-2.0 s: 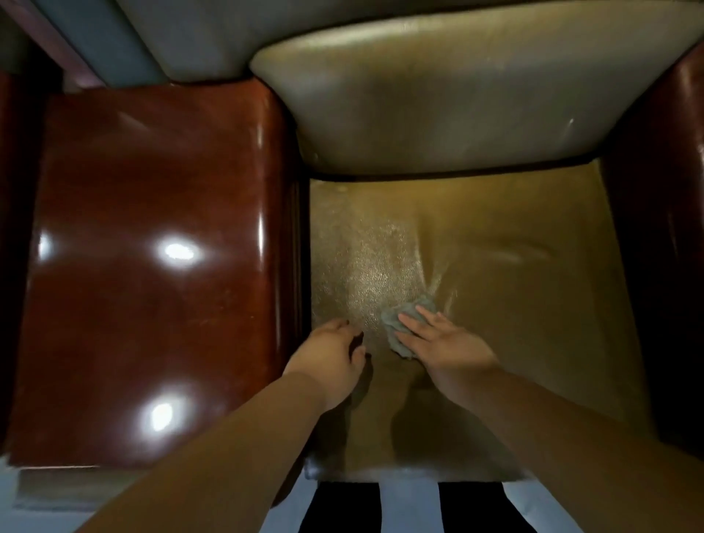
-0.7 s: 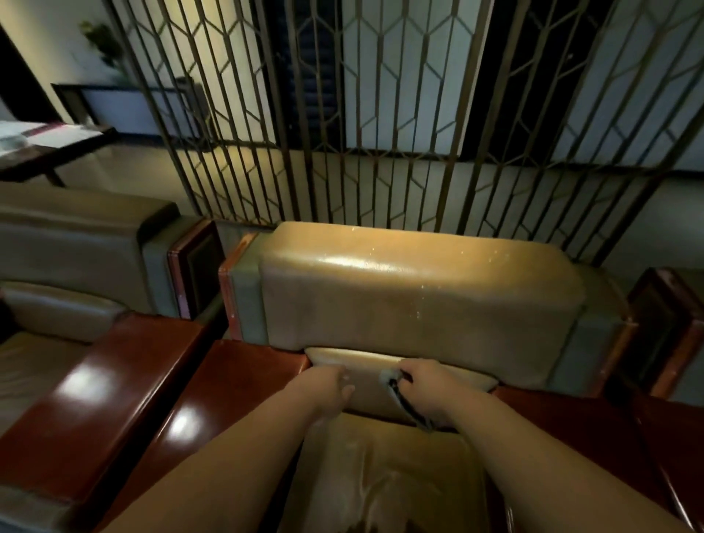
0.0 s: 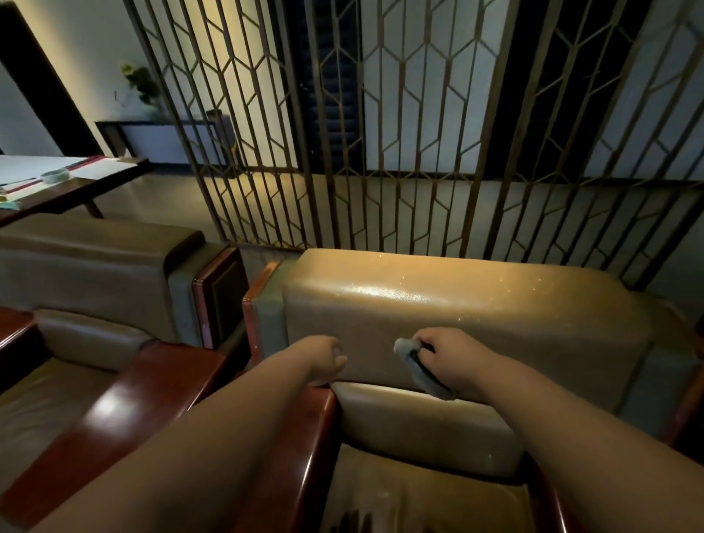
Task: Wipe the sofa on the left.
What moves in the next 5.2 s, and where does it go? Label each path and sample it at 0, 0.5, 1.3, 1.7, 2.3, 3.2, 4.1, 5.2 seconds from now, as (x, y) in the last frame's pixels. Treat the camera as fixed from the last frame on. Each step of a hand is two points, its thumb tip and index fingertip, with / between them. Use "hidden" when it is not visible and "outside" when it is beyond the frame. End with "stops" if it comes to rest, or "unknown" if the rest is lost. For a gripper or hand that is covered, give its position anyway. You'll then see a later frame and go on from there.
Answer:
gray-blue cleaning cloth: (419, 368) (353, 307) (312, 250) (310, 256) (310, 253) (328, 260) (353, 250) (369, 277)
left hand: (346, 356)/(337, 350) (295, 290)/(294, 291) (290, 282)/(288, 279) (290, 281)/(288, 279) (287, 282)/(287, 279) (289, 281)/(287, 282) (321, 262)/(319, 250) (349, 265)/(344, 252)
right hand: (419, 349)/(413, 357) (352, 293)/(352, 300) (297, 257)/(304, 251) (297, 260)/(308, 251) (295, 262)/(304, 250) (311, 267)/(323, 254) (334, 252)/(345, 243) (347, 287)/(363, 273)

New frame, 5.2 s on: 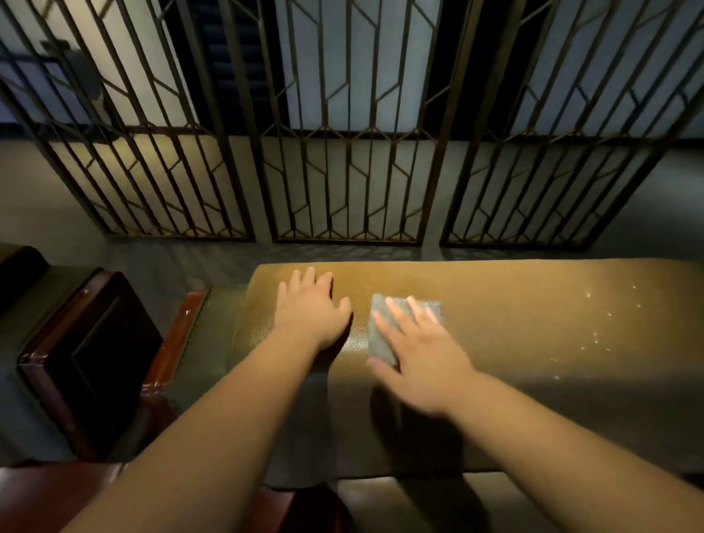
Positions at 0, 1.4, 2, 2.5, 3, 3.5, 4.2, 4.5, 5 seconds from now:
gray-blue cleaning cloth: (398, 326) (411, 329) (411, 344) (464, 345) (558, 330) (576, 298) (485, 281) (535, 261) (547, 317)
left hand: (346, 296)/(327, 270) (354, 294)/(340, 269) (356, 295)/(341, 271) (365, 298)/(345, 275) (480, 306)/(453, 275) stops
right hand: (367, 358)/(376, 311) (383, 358)/(391, 318) (399, 373)/(393, 332) (451, 371)/(446, 324) (545, 344)/(534, 315) (555, 303)/(557, 278) (470, 287)/(457, 269) (505, 263)/(507, 255) (521, 332)/(521, 305)

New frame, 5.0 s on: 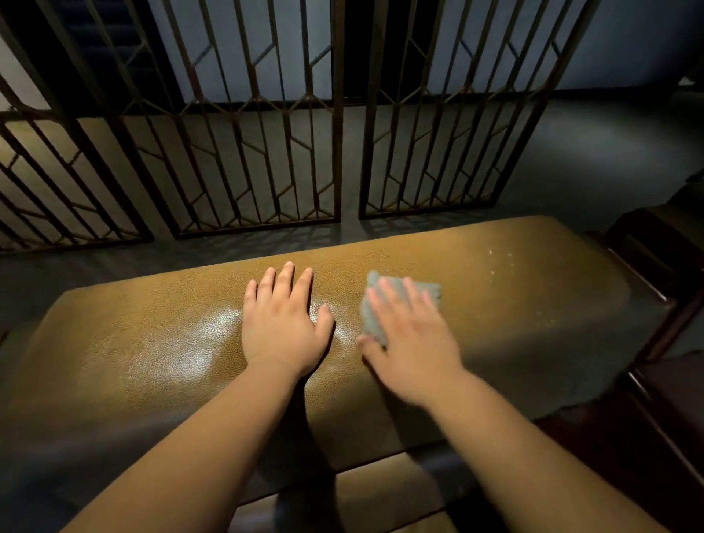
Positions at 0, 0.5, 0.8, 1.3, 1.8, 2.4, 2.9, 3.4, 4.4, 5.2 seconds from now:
gray-blue cleaning cloth: (394, 304) (448, 328) (554, 297) (600, 284) (558, 275) (485, 272) (477, 241) (501, 220) (625, 285) (557, 357)
left hand: (326, 303)/(305, 268) (327, 301)/(308, 274) (428, 292)/(401, 260) (457, 286)/(431, 253) (455, 287)/(429, 254) (456, 287)/(430, 252) (455, 286)/(424, 248) (455, 286)/(424, 249) (458, 285)/(437, 253) (555, 317)/(565, 278)
right hand: (361, 329)/(376, 292) (414, 355)/(425, 303) (527, 302)/(540, 274) (567, 281)/(573, 261) (526, 280)/(528, 262) (471, 286)/(458, 264) (461, 249)/(455, 226) (481, 224)/(473, 222) (616, 289)/(634, 280) (538, 352)/(567, 350)

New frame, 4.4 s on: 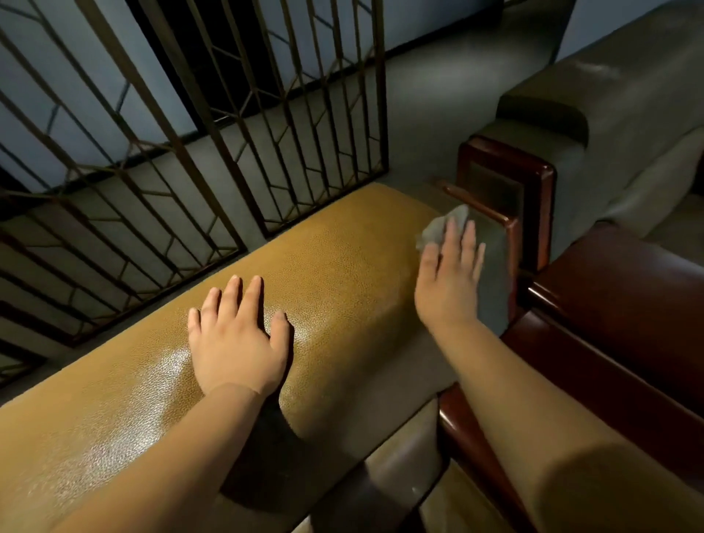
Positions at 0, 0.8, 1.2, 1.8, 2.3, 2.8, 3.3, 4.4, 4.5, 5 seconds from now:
gray-blue cleaning cloth: (444, 230) (418, 330) (414, 366) (468, 347) (472, 349) (461, 309) (420, 317) (249, 428) (216, 457) (276, 445)
left hand: (277, 309)/(253, 278) (394, 293)/(392, 246) (398, 299)/(393, 245) (399, 298)/(393, 244) (398, 299)/(393, 244) (396, 295)/(393, 244) (327, 293)/(345, 266) (240, 366)/(250, 315) (239, 364)/(249, 313) (245, 362)/(249, 311)
right hand: (432, 241)/(455, 219) (392, 338)/(429, 315) (388, 368)/(416, 352) (452, 337)/(474, 345) (459, 336)/(480, 344) (440, 306)/(468, 299) (390, 316)/(428, 306) (199, 454)/(265, 403) (165, 498)/(225, 433) (234, 471)/(296, 425)

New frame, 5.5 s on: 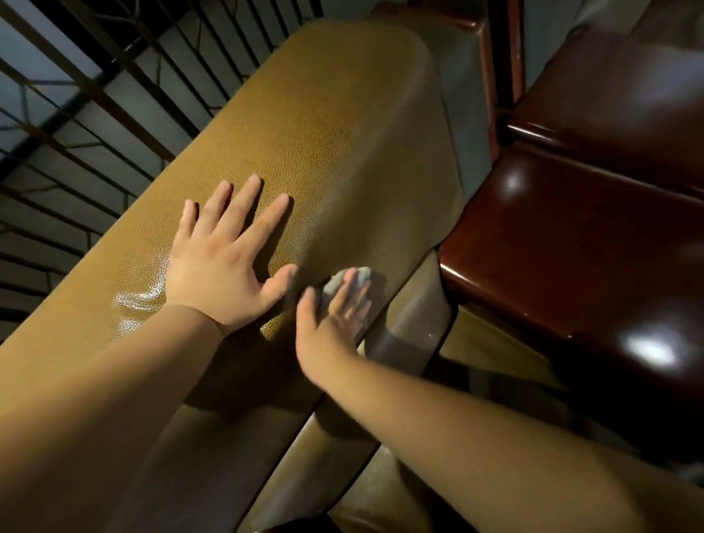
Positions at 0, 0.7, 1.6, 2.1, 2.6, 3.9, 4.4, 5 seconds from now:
gray-blue cleaning cloth: (345, 286) (415, 220) (375, 219) (308, 294) (253, 378) (258, 355) (154, 472) outside
left hand: (291, 263)/(277, 195) (289, 265)/(278, 198) (290, 256)/(267, 192) (286, 253)/(270, 193) (173, 375)/(164, 307) (182, 376)/(156, 311) (43, 520)/(28, 449) (45, 518)/(24, 456)
right hand: (309, 284)/(354, 268) (390, 212)/(423, 210) (341, 233)/(378, 210) (274, 317)/(313, 271) (202, 406)/(259, 349) (217, 372)/(274, 326) (98, 530)/(166, 440) outside

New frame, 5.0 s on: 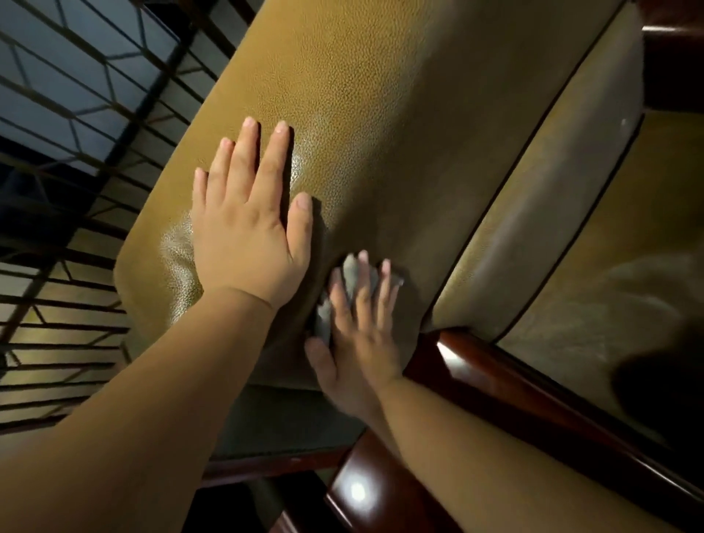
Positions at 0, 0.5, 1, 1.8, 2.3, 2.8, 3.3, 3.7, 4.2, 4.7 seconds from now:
gray-blue cleaning cloth: (352, 295) (400, 302) (382, 310) (364, 368) (380, 363) (506, 266) (499, 226) (485, 249) (511, 207) (547, 149)
left hand: (297, 191)/(271, 125) (304, 195)/(265, 131) (264, 246)/(250, 174) (260, 249)/(233, 181) (261, 246)/(233, 178) (406, 246)/(407, 162) (450, 206)/(483, 150) (454, 211)/(491, 151) (460, 212)/(494, 149) (479, 218)/(503, 158)
right hand: (315, 318)/(340, 262) (365, 319)/(401, 276) (347, 319)/(399, 285) (334, 377)/(372, 340) (351, 386)/(387, 340) (490, 281)/(510, 242) (465, 246)/(479, 208) (457, 267)/(470, 234) (476, 224)/(504, 183) (530, 144)/(539, 125)

